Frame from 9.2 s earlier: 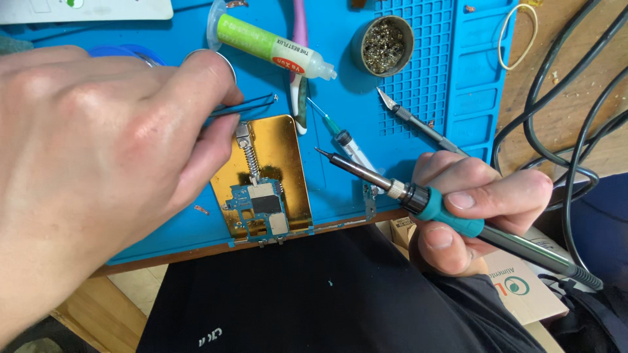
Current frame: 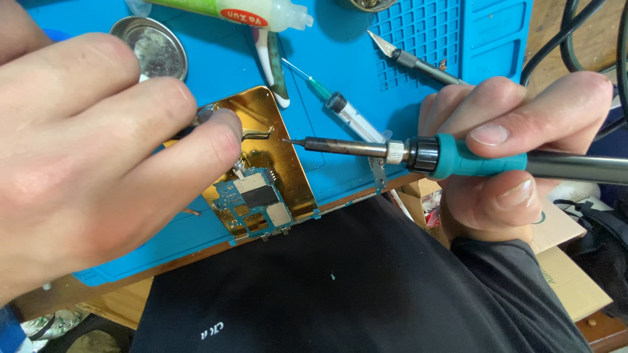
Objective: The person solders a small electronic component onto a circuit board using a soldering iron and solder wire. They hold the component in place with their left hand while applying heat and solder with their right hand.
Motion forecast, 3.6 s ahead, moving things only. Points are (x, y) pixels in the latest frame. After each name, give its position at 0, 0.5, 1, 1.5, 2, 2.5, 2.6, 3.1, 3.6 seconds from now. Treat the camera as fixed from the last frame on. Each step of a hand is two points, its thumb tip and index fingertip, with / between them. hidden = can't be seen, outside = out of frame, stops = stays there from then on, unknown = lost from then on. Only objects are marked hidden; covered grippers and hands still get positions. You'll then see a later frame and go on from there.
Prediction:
soldering iron with teal grip: (476, 160) (490, 167) (474, 162) (469, 162) (462, 167) (447, 177) stops
right hand: (510, 190)/(496, 135) (519, 189)/(507, 143) (502, 187)/(495, 138) (495, 185)/(493, 141) (482, 193)/(485, 147) (467, 201)/(470, 155) stops

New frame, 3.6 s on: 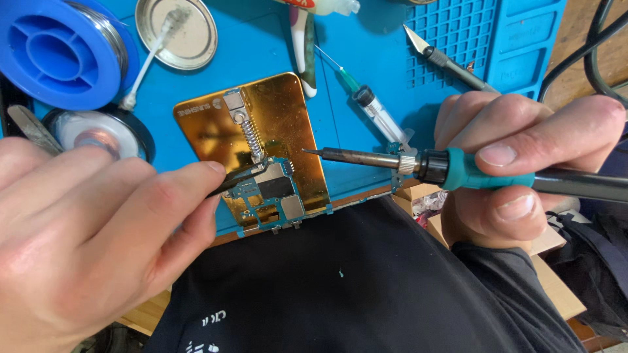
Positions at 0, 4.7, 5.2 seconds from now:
soldering iron with teal grip: (481, 175) (443, 195) (444, 196)
right hand: (505, 201)/(508, 153) (439, 215)/(443, 180) (441, 214)/(438, 181)

